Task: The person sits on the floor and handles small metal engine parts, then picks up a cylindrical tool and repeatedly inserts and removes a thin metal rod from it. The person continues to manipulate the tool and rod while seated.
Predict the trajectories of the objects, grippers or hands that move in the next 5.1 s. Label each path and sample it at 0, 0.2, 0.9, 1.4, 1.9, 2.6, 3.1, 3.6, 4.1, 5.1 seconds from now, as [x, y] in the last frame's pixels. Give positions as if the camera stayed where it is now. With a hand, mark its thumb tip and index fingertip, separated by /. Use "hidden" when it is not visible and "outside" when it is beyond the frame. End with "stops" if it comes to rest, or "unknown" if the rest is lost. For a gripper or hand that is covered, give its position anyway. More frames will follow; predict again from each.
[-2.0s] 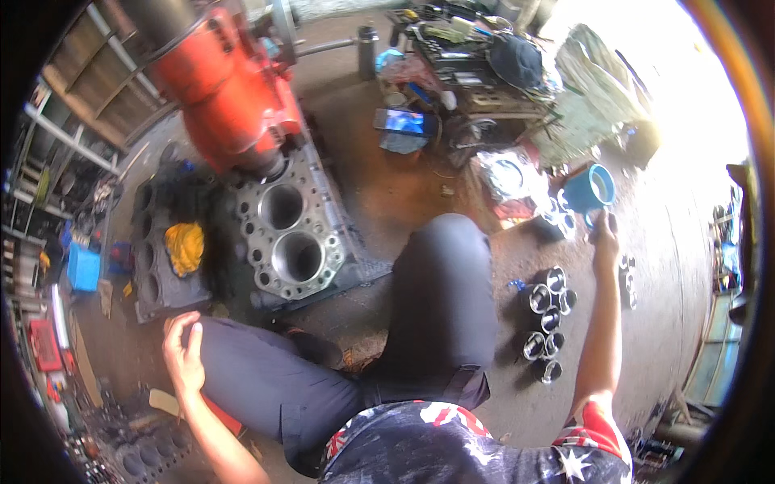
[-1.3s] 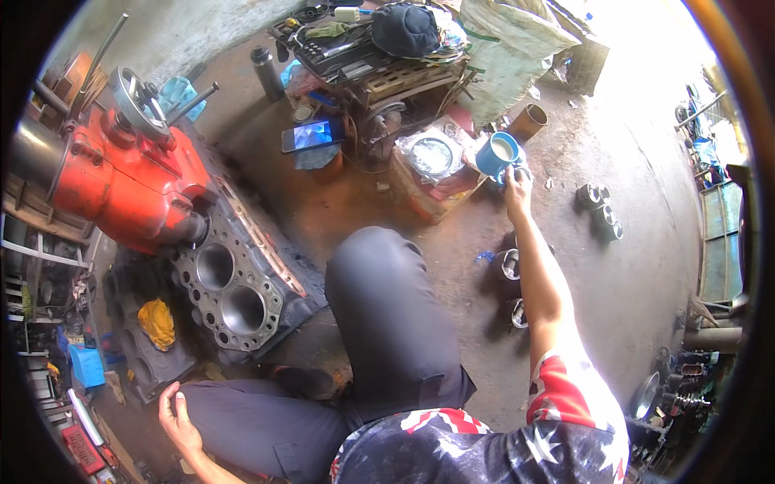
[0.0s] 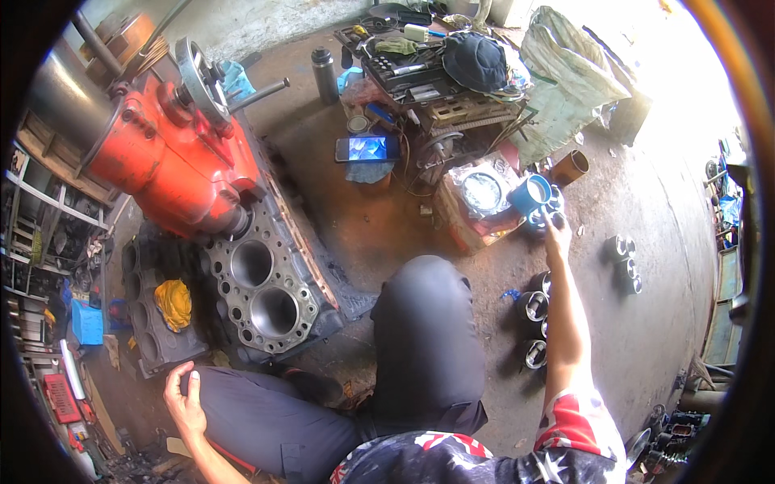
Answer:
left hand: [193, 375]/[190, 368] [192, 377]/[189, 370] [187, 388]/[187, 388] [187, 383]/[187, 383] [187, 384]/[187, 383] [186, 384]/[186, 383] [185, 382]/[186, 380] [185, 378]/[186, 376] [185, 377]/[185, 374] [201, 377]/[195, 375]
right hand: [548, 212]/[552, 213] [569, 220]/[565, 223] [403, 290]/[411, 251] [406, 280]/[412, 252] [415, 272]/[419, 254] [438, 220]/[447, 218] [423, 93]/[445, 83] [416, 97]/[440, 83] [415, 96]/[441, 84] [407, 143]/[392, 127]

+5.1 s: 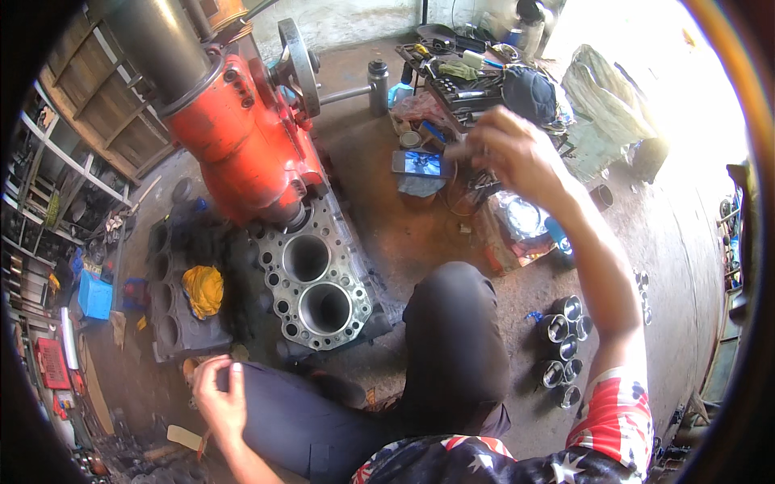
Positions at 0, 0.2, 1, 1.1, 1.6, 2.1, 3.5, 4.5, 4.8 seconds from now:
short steel cylindrical cutter bit: [458, 151] [421, 349] [372, 369] [372, 368] [378, 372] [378, 384] [386, 372] [374, 371] [367, 368]
left hand: [237, 367]/[229, 365] [358, 396]/[350, 370] [381, 385]/[368, 371] [382, 383]/[369, 369] [385, 380]/[369, 362] [374, 376]/[365, 364] [394, 384]/[379, 371] [384, 383]/[371, 375] [377, 381]/[365, 375]
right hand: [485, 163]/[476, 147] [467, 335]/[439, 326] [384, 371]/[376, 358] [384, 370]/[375, 357] [386, 380]/[375, 368] [386, 389]/[376, 374] [392, 372]/[393, 363] [394, 365]/[395, 356] [465, 302]/[475, 285]

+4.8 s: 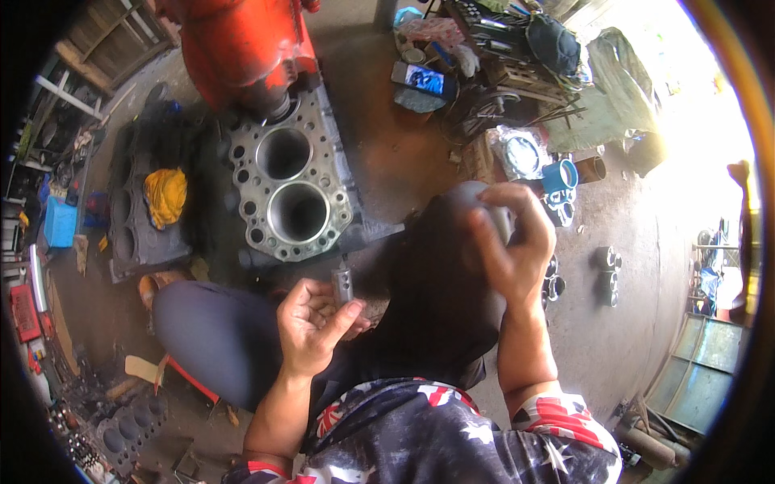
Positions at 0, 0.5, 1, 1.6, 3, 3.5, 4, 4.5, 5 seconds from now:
short steel cylindrical cutter bit: [343, 286] [347, 279] [360, 276] [365, 282] [311, 242] [243, 142] [274, 159] [276, 158] [277, 165]
long cylindrical micrometer tool: hidden hidden hidden [493, 29] [508, 13] [348, 133] [303, 187] [297, 185] [296, 189]
left hand: [353, 303]/[339, 294] [357, 295]/[347, 287] [364, 287]/[361, 277] [367, 297]/[368, 278] [317, 264]/[311, 223] [236, 144]/[242, 130] [281, 165]/[271, 159] [286, 164]/[274, 159] [289, 167]/[273, 161]
right hand: [469, 220]/[482, 203] [477, 273]/[461, 267] [537, 83]/[530, 93] [499, 26]/[508, 46] outside [301, 177]/[325, 184] [273, 213]/[288, 214] [274, 219]/[292, 213] [271, 223]/[293, 219]

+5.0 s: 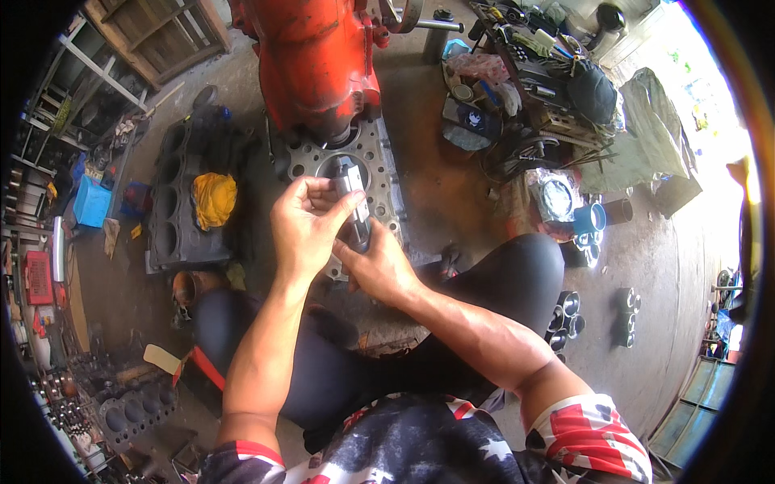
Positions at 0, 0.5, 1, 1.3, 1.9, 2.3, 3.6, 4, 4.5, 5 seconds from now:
long cylindrical micrometer tool: [356, 215] [338, 239] [259, 225] [251, 223] [253, 227] [260, 225] [249, 243] [250, 243] [254, 245] [259, 245]
left hand: [354, 195]/[339, 187] [317, 191]/[326, 152] [198, 174]/[235, 132] [193, 176]/[229, 135] [196, 174]/[234, 133] [199, 176]/[243, 134] [199, 173]/[237, 137] [200, 173]/[238, 137] [209, 173]/[243, 140] [216, 174]/[250, 142]
right hand: [331, 244]/[349, 242] [314, 277]/[320, 282] [299, 301]/[321, 281] [303, 296]/[326, 279] [308, 271]/[302, 299] [305, 290]/[317, 298] [557, 202]/[561, 172] stops

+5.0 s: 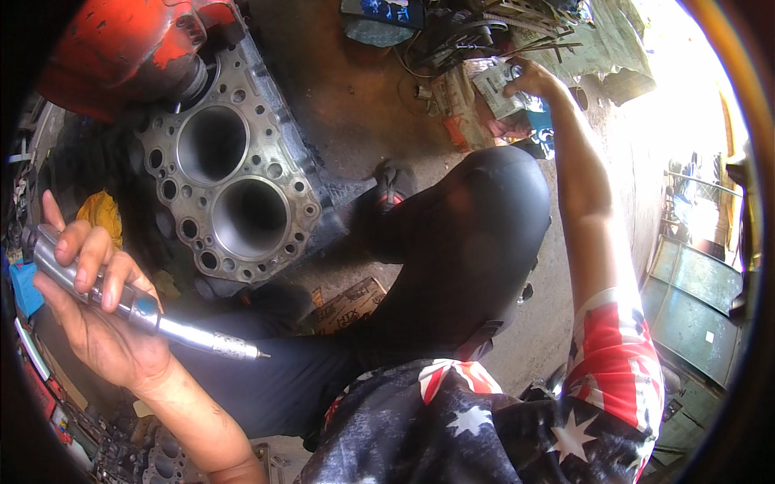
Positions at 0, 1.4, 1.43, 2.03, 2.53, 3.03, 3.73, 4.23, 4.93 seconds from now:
long cylindrical micrometer tool: [139, 311] [147, 298] [148, 299] [155, 314] [159, 302] [165, 299] [168, 340] [170, 319] [183, 317]
left hand: [42, 283]/[62, 188] [51, 271]/[68, 183] [50, 270]/[68, 182] [43, 288]/[63, 185] [64, 278]/[91, 179] [75, 280]/[99, 179] [51, 310]/[62, 204] [59, 295]/[74, 196] [70, 288]/[99, 183]
right hand: [509, 93]/[508, 60] [497, 97]/[505, 58] [495, 95]/[505, 56] [477, 268]/[479, 251] [452, 284]/[458, 279] [497, 233]/[503, 220] [270, 397]/[275, 351] [268, 377]/[283, 345] [288, 366]/[287, 360]

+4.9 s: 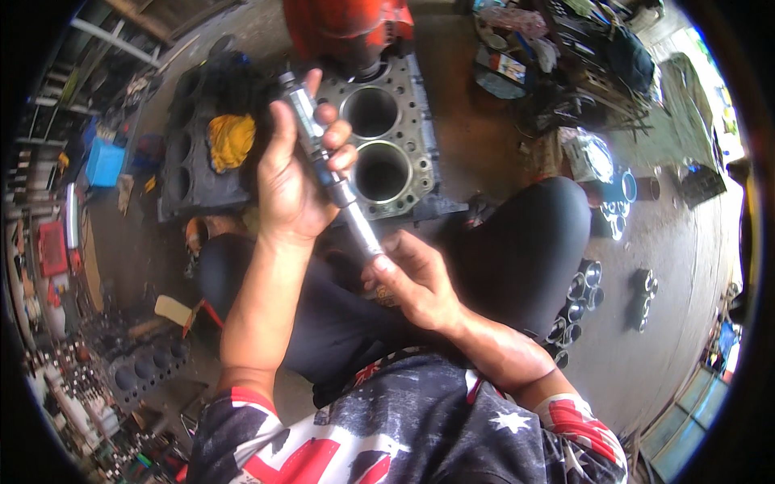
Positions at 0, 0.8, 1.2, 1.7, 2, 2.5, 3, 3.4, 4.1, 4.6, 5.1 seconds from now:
long cylindrical micrometer tool: [332, 177] [317, 186] [334, 179] [379, 169] [379, 160] [374, 149] [378, 124] [386, 123] [370, 130] [298, 150] [245, 154]
olive green cloth: [570, 2] [570, 2] [570, 2] [570, 2] [564, 2] outside hidden hidden hidden hidden hidden
thin metal hex key: hidden hidden hidden hidden hidden hidden hidden hidden [611, 30] [350, 137] hidden
left hand: [267, 109]/[324, 75] [250, 116]/[301, 76] [272, 111]/[314, 80] [345, 110]/[376, 96] [353, 109]/[375, 101] [345, 99]/[367, 93] [352, 86]/[375, 84] [355, 86]/[373, 88] [324, 71]/[358, 62] [212, 94]/[271, 46] [167, 118]/[216, 56]
right hand: [374, 262]/[371, 264] [513, 221]/[497, 237] [625, 73]/[627, 71] [573, 15]/[577, 15] [567, 8]/[578, 17] outside outside outside [609, 4]/[605, 1] [367, 152]/[358, 161] [323, 240]/[329, 232]

